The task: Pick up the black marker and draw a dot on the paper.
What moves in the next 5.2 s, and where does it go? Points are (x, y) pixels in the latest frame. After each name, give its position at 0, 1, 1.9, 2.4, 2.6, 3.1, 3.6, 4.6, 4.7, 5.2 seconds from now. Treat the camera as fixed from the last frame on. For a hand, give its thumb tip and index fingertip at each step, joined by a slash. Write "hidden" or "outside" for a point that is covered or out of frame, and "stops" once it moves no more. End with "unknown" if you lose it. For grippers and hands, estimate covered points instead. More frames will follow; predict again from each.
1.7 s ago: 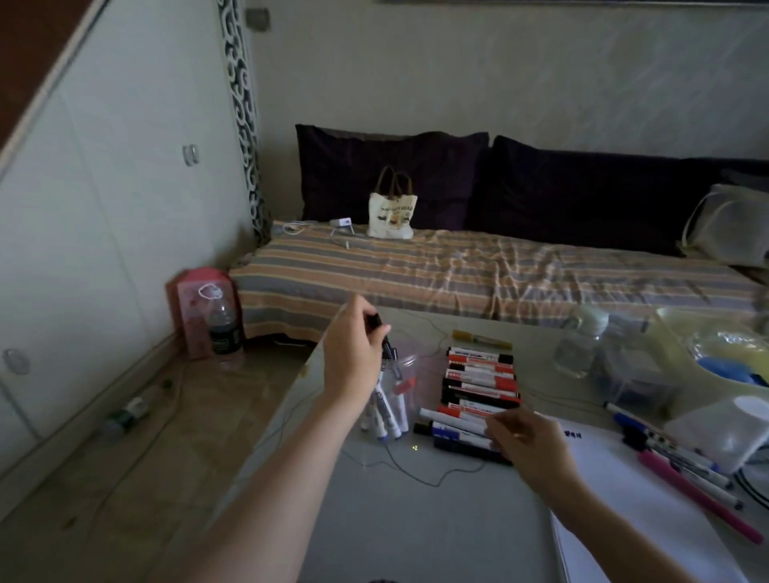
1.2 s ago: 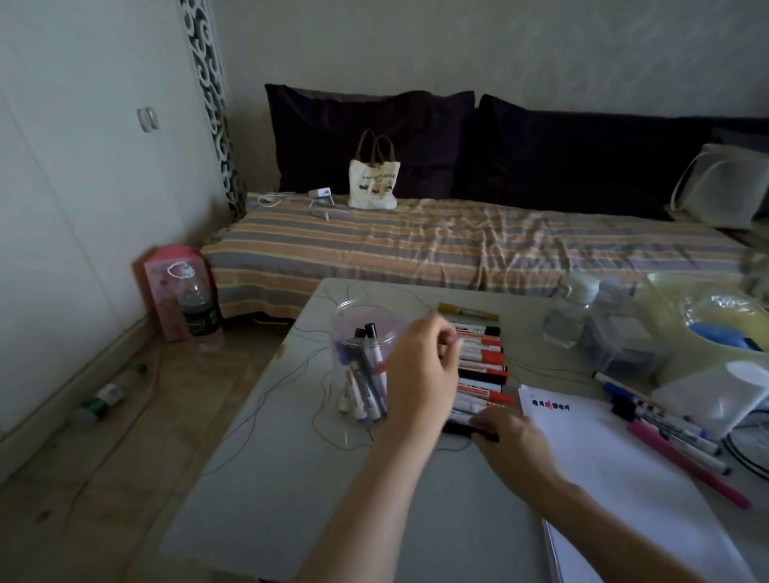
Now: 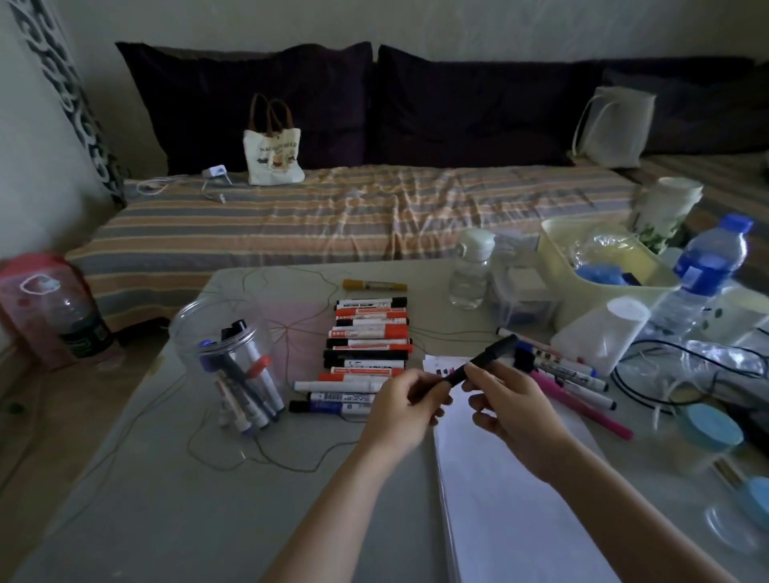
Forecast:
all-black marker: (471, 367) (506, 417) (515, 335) (516, 352) (514, 353) (514, 354) (512, 356) (554, 378) (562, 390) (572, 398)
black marker cap: hidden (391, 354) (468, 408) (469, 413) (468, 413) (468, 414) (468, 414) (449, 385) (459, 387) (485, 394)
left hand: (447, 382)/(448, 383) (391, 341)/(405, 341) (477, 407)/(476, 394) (483, 409)/(491, 392) (483, 410)/(490, 393) (483, 410)/(491, 392) (483, 410)/(492, 393) (457, 368)/(460, 362) (454, 370)/(451, 364) (476, 383)/(474, 384)
right hand: (466, 365)/(457, 375) (490, 400)/(485, 425) (500, 344)/(500, 365) (486, 360)/(488, 363) (486, 361)/(489, 370) (487, 361)/(490, 372) (487, 364)/(492, 375) (511, 370)/(510, 373) (524, 375)/(514, 385) (528, 379)/(520, 398)

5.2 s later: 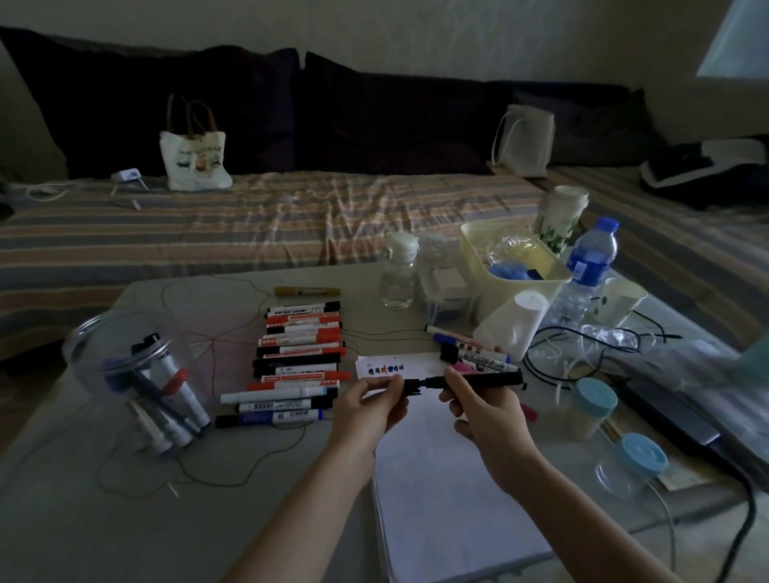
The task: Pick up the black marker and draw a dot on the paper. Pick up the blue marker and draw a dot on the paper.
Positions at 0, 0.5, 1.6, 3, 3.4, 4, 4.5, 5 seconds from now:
all-black marker: (476, 381) (466, 380) (487, 392) (511, 409) stops
blue and white marker: (272, 418) (272, 418) (272, 418) (372, 383) (394, 399) (425, 399) (453, 384) (457, 333)
dark cap of blue marker: hidden hidden hidden hidden hidden (311, 342) (374, 395) hidden
left hand: (400, 377)/(399, 379) (407, 373)/(403, 377) (358, 378)/(361, 366) (320, 364)/(318, 355) (361, 359)/(368, 348) (306, 335)/(310, 332) (391, 397)/(383, 387) (418, 413)/(416, 385)
right hand: (445, 369)/(438, 387) (438, 371)/(433, 381) (480, 390)/(486, 375) (387, 388)/(380, 400) (382, 389)/(367, 403) (409, 398)/(407, 403) (447, 362)/(432, 351) (430, 330)/(423, 353)

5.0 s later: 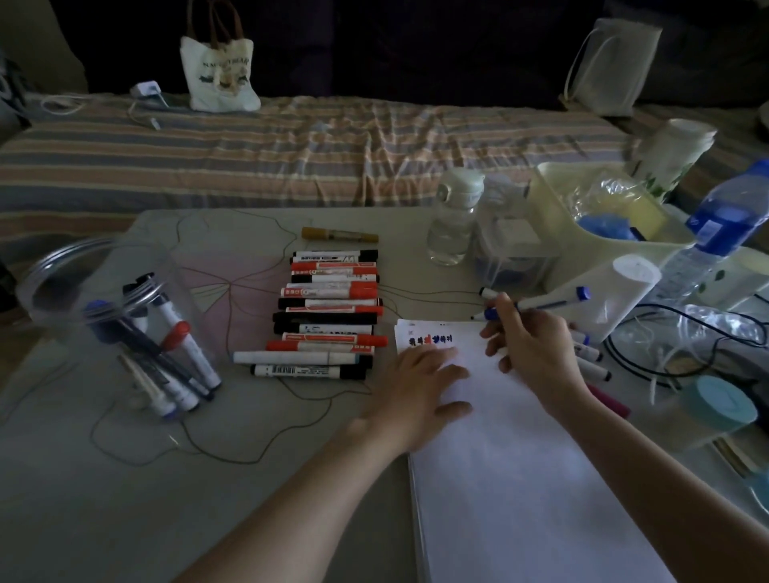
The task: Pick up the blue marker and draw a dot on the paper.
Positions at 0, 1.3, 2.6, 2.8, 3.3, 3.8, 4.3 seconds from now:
blue and white marker: (533, 304) (508, 304) (507, 308) (514, 307) (550, 340) (559, 377) (550, 377)
dark cap of blue marker: hidden hidden hidden hidden (417, 353) (425, 355) (445, 353)
left hand: (471, 398)/(468, 362) (469, 405)/(461, 368) (435, 369)/(454, 345) (407, 376)/(425, 350) (410, 341)/(408, 333) (415, 347)/(413, 348) (434, 346)/(431, 347)
right hand: (498, 297)/(484, 324) (465, 320)/(469, 332) (467, 323)/(473, 335) (469, 319)/(475, 330) (494, 312)/(475, 327) (499, 339)/(493, 352) (489, 349)/(481, 361)

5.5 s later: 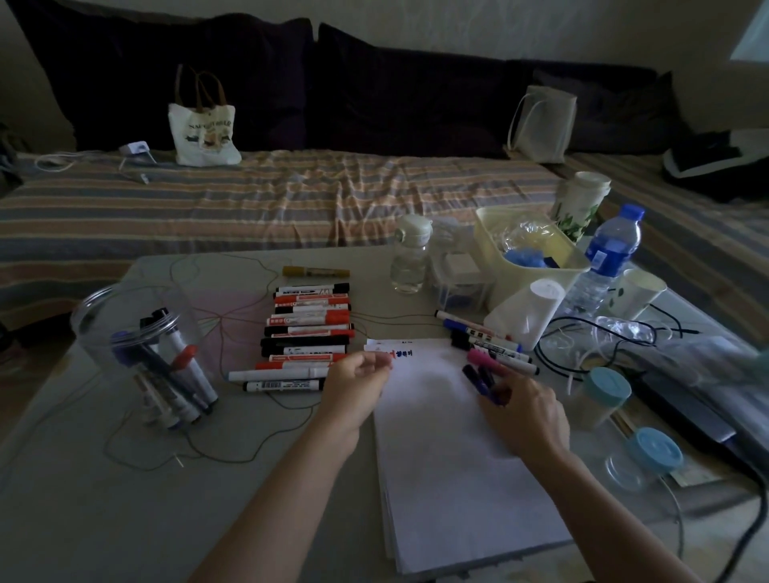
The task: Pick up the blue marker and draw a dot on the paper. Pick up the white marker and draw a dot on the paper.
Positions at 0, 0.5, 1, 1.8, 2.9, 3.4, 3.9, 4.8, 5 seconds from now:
all-black marker: (477, 380) (504, 388) (533, 397) stops
blue and white marker: (500, 391) (518, 405) (538, 410) stops
white marker with light blue ends: (281, 374) (281, 374) (281, 374) (293, 394) (395, 388) (401, 373) (408, 380) (443, 360) (478, 358)
white cap with light blue tip: hidden hidden hidden hidden hidden hidden hidden (387, 364) (394, 378)
white marker with black cap: (290, 386) (290, 386) (290, 386) (306, 403) (292, 412) stops
left hand: (385, 369)/(392, 363) (370, 366)/(380, 358) (303, 379)/(315, 360) (312, 389)/(316, 381) (370, 374)/(373, 368) (374, 340)/(398, 348) (385, 348)/(408, 357) (404, 357)/(393, 357) (410, 371)/(401, 371)
right hand: (485, 391)/(490, 385) (492, 406)/(506, 387) (444, 381)/(447, 357) (356, 397)/(353, 384) (407, 387)/(410, 403) (401, 375)/(395, 393) (407, 384)/(398, 399) (449, 359)/(438, 329) (457, 343)/(454, 355)

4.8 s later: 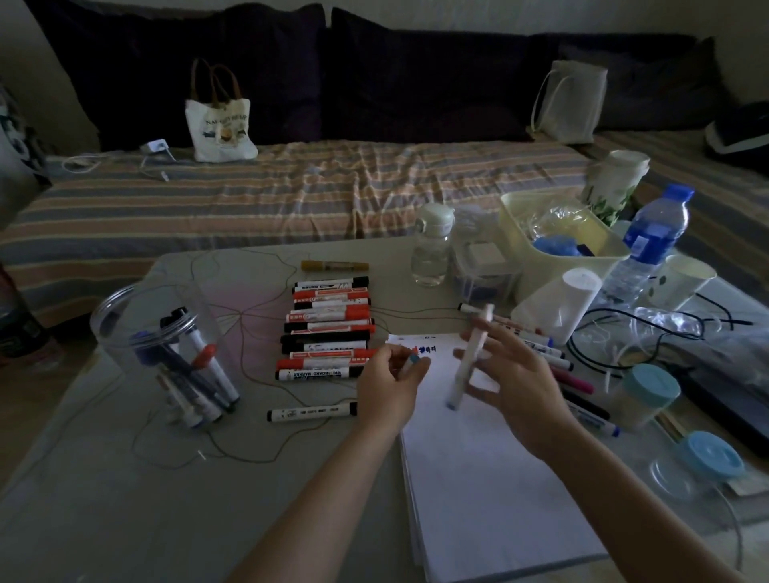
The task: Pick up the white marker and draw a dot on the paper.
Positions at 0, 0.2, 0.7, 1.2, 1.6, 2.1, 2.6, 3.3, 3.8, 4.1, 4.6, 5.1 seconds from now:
white marker with light blue ends: (470, 357) (507, 355) (492, 315) (483, 327) (483, 328) (484, 331) (488, 329) (496, 351) (482, 350) (486, 341) (486, 334) (499, 342)
white cap with light blue tip: (410, 362) (418, 376) (423, 385) (423, 386) (423, 386) (423, 387) (420, 386) (403, 357) (423, 351) hidden hidden hidden
left hand: (428, 354)/(416, 355) (434, 369)/(425, 369) (434, 389)/(437, 363) (434, 387)/(440, 363) (434, 387)/(441, 363) (435, 387)/(442, 363) (428, 392)/(420, 377) (411, 356)/(409, 354) (421, 350)/(422, 343) (433, 346)/(429, 333) (432, 348)/(432, 333) (437, 347)/(438, 340)
right hand: (476, 356)/(463, 325) (485, 340)/(482, 352) (451, 326)/(452, 339) (446, 334)/(448, 346) (446, 335)/(448, 347) (448, 337)/(449, 343) (451, 336)/(451, 343) (461, 344)/(458, 351) (455, 347)/(450, 348) (465, 335)/(453, 344) (460, 337)/(449, 346) (466, 336)/(456, 344)

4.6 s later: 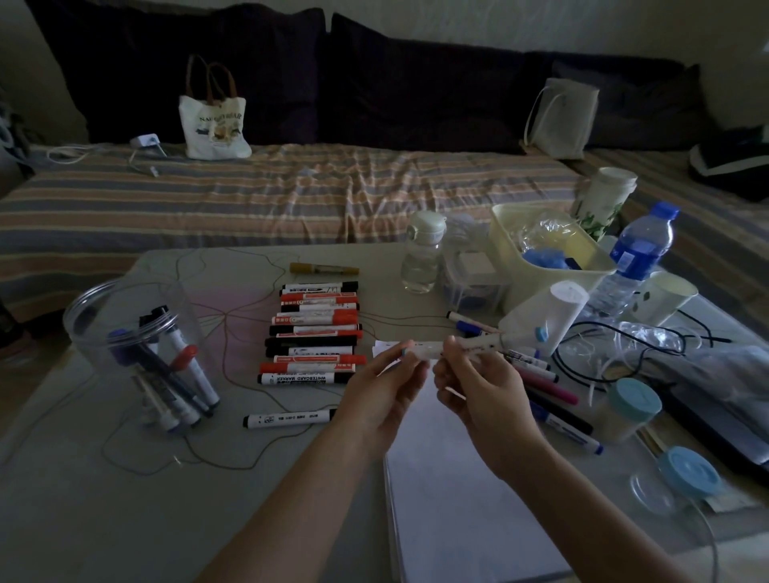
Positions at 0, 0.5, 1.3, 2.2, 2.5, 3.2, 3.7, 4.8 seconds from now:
white marker with light blue ends: (473, 344) (486, 352) (492, 353) (432, 381) (426, 378) (437, 375) (433, 389) (427, 380)
left hand: (419, 356)/(420, 341) (424, 355)/(425, 348) (415, 359)/(425, 364) (411, 350)/(426, 351) (399, 352)/(415, 359) (415, 347)/(429, 355) (416, 348)/(397, 397) (404, 345)/(417, 358)
right hand: (447, 346)/(436, 354) (453, 345)/(443, 352) (474, 354)/(470, 324) (426, 386)/(420, 390) (413, 371)/(415, 392) (428, 370)/(428, 379) (423, 398)/(417, 386) (430, 394)/(420, 364)

